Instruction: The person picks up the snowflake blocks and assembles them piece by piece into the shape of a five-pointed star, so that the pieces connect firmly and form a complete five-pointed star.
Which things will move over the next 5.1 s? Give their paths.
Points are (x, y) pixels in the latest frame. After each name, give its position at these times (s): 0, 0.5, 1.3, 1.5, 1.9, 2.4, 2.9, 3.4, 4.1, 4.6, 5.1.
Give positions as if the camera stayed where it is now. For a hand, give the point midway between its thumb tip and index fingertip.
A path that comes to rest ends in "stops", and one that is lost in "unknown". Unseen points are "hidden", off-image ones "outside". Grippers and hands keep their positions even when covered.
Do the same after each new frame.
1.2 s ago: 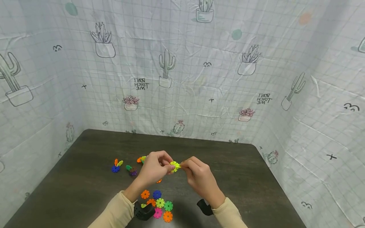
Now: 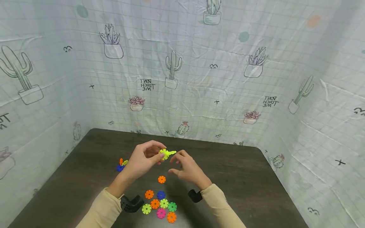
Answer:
yellow-green snowflake block: (164, 154) (167, 155) (167, 154) (167, 155) (168, 154) (173, 157) (173, 160) (172, 160) (169, 164) (159, 168) (154, 174)
yellow-green snowflake block: (172, 153) (175, 152) (172, 149) (173, 148) (174, 147) (177, 150) (177, 154) (176, 154) (174, 157) (162, 161) (157, 168)
orange snowflake block: (162, 179) (163, 181) (169, 185) (173, 187) (181, 160) (181, 157) (179, 161) (178, 161) (178, 163) (166, 166) (160, 171)
left hand: (172, 152) (174, 153) (175, 152) (176, 153) (177, 152) (181, 154) (181, 159) (180, 159) (179, 159) (167, 164) (161, 171)
right hand: (175, 168) (167, 183) (175, 186) (178, 187) (186, 162) (188, 157) (187, 161) (185, 161) (185, 157) (178, 163) (177, 195)

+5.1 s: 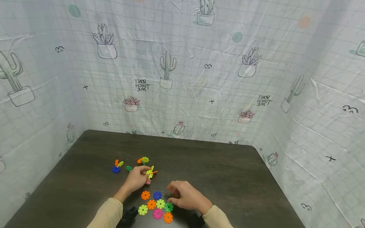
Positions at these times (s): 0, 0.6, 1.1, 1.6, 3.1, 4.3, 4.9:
orange snowflake block: (145, 195) (145, 195) (146, 196) (154, 172) (168, 167) (167, 169) (163, 168)
green snowflake block: (169, 207) (169, 205) (171, 203) (174, 176) (175, 164) (171, 168) (169, 164)
left hand: (157, 171) (153, 180) (152, 196) (165, 172) (177, 166) (173, 168) (172, 165)
right hand: (173, 195) (175, 205) (176, 203) (181, 176) (184, 164) (181, 168) (179, 169)

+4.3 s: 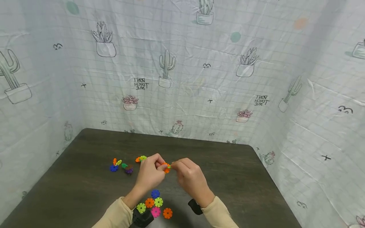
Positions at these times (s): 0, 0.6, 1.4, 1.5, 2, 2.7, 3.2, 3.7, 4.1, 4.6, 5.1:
orange snowflake block: (166, 168) (162, 166) (161, 162) (161, 162) (161, 160) (163, 161) (162, 163) (163, 166) (163, 166) (157, 162) (155, 161)
green snowflake block: (170, 166) (168, 163) (166, 156) (166, 156) (166, 154) (168, 154) (167, 157) (168, 159) (168, 159) (162, 156) (160, 155)
orange snowflake block: (168, 213) (168, 213) (167, 214) (168, 214) (170, 204) (173, 162) (169, 164) (169, 166) (169, 166) (163, 163) (159, 164)
left hand: (172, 166) (170, 163) (168, 159) (169, 159) (168, 158) (171, 158) (170, 161) (171, 164) (171, 164) (165, 161) (163, 160)
right hand: (180, 166) (177, 168) (173, 214) (174, 214) (176, 201) (181, 161) (178, 164) (178, 165) (177, 165) (172, 162) (169, 162)

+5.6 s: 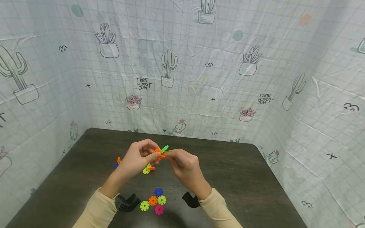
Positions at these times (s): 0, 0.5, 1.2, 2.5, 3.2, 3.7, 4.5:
orange snowflake block: (159, 155) (157, 153) (147, 148) (151, 150) (153, 151) (155, 152) (158, 160)
green snowflake block: (164, 149) (163, 148) (154, 144) (159, 150) (161, 154) (164, 155) (166, 158)
orange snowflake block: (163, 156) (161, 155) (155, 151) (156, 156) (157, 159) (160, 160) (165, 165)
yellow-green snowflake block: (162, 200) (162, 200) (162, 200) (163, 200) (166, 182) (176, 157) (175, 158)
left hand: (167, 153) (166, 151) (157, 146) (163, 148) (166, 149) (168, 150) (172, 156)
right hand: (171, 157) (170, 157) (165, 179) (169, 199) (173, 180) (185, 156) (184, 156)

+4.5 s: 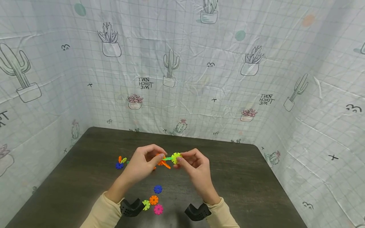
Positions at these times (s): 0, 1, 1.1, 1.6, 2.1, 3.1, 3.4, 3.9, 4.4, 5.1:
yellow-green snowflake block: (146, 170) (146, 170) (146, 170) (146, 170) (146, 170) (146, 170) (146, 170) (145, 171) (154, 164) (169, 152)
yellow-green snowflake block: (151, 164) (151, 164) (151, 164) (151, 164) (151, 164) hidden hidden hidden hidden (175, 152)
orange snowflake block: (152, 168) (152, 168) (152, 168) (152, 168) (152, 168) (152, 168) (153, 168) (153, 168) (160, 165) (172, 159)
orange snowflake block: (160, 160) (164, 163) (163, 163) (166, 150) (169, 147) (158, 150) (158, 152) (157, 154) (153, 155) (146, 153)
green snowflake block: (168, 158) (172, 160) (171, 159) (171, 156) (170, 154) (151, 154) (151, 155) (151, 156) (154, 156) (155, 157)
orange snowflake block: (167, 165) (170, 166) (169, 165) (173, 155) (176, 153) (155, 158) (155, 160) (151, 160) (148, 160) (148, 162)
yellow-green snowflake block: (176, 158) (179, 160) (178, 159) (180, 159) (173, 159) (142, 155) (142, 156) (143, 154) (150, 152) (156, 160)
left hand: (173, 156) (175, 155) (174, 154) (173, 149) (178, 153) (162, 152) (162, 154) (162, 155) (164, 157) (162, 159)
right hand: (186, 156) (186, 157) (186, 159) (185, 161) (180, 163) (165, 152) (155, 164) (157, 170) (161, 167) (179, 154)

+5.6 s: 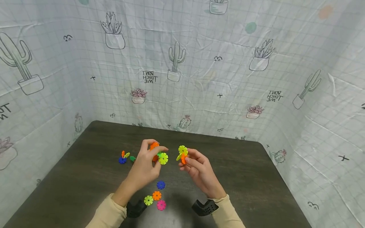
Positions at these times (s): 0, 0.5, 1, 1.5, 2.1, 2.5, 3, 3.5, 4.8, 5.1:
yellow-green snowflake block: (183, 151) (188, 150) (192, 151) (195, 148) (189, 146) (187, 144) (184, 144) (183, 143) stops
yellow-green snowflake block: (179, 157) (182, 155) (184, 155) (187, 152) (181, 151) (180, 149) stops
orange snowflake block: (184, 159) (188, 160) (189, 160) (192, 158) (185, 155) (183, 154) (180, 154) hidden (183, 152) (183, 151)
orange snowflake block: (155, 147) (165, 148) (164, 144) (161, 148) (159, 150) (157, 150) (156, 151) (156, 151) (158, 159) (158, 160)
green snowflake block: (159, 155) (167, 155) (167, 152) (169, 152) (167, 153) (165, 153) (165, 153) (164, 153) hidden hidden
orange snowflake block: (155, 158) (160, 155) (160, 153) (162, 155) (162, 156) hidden hidden hidden (166, 167) (167, 167)
yellow-green snowflake block: (163, 158) (168, 163) (171, 158) (176, 155) (174, 154) (173, 153) (172, 153) (172, 153) (173, 158) (174, 157)
left hand: (170, 156) (174, 151) (173, 146) (176, 151) (176, 153) (176, 153) (175, 153) (174, 153) (176, 157) (176, 157)
right hand: (191, 154) (194, 151) (195, 152) (198, 150) (192, 147) (190, 145) (187, 146) (188, 141) (189, 148) (190, 149)

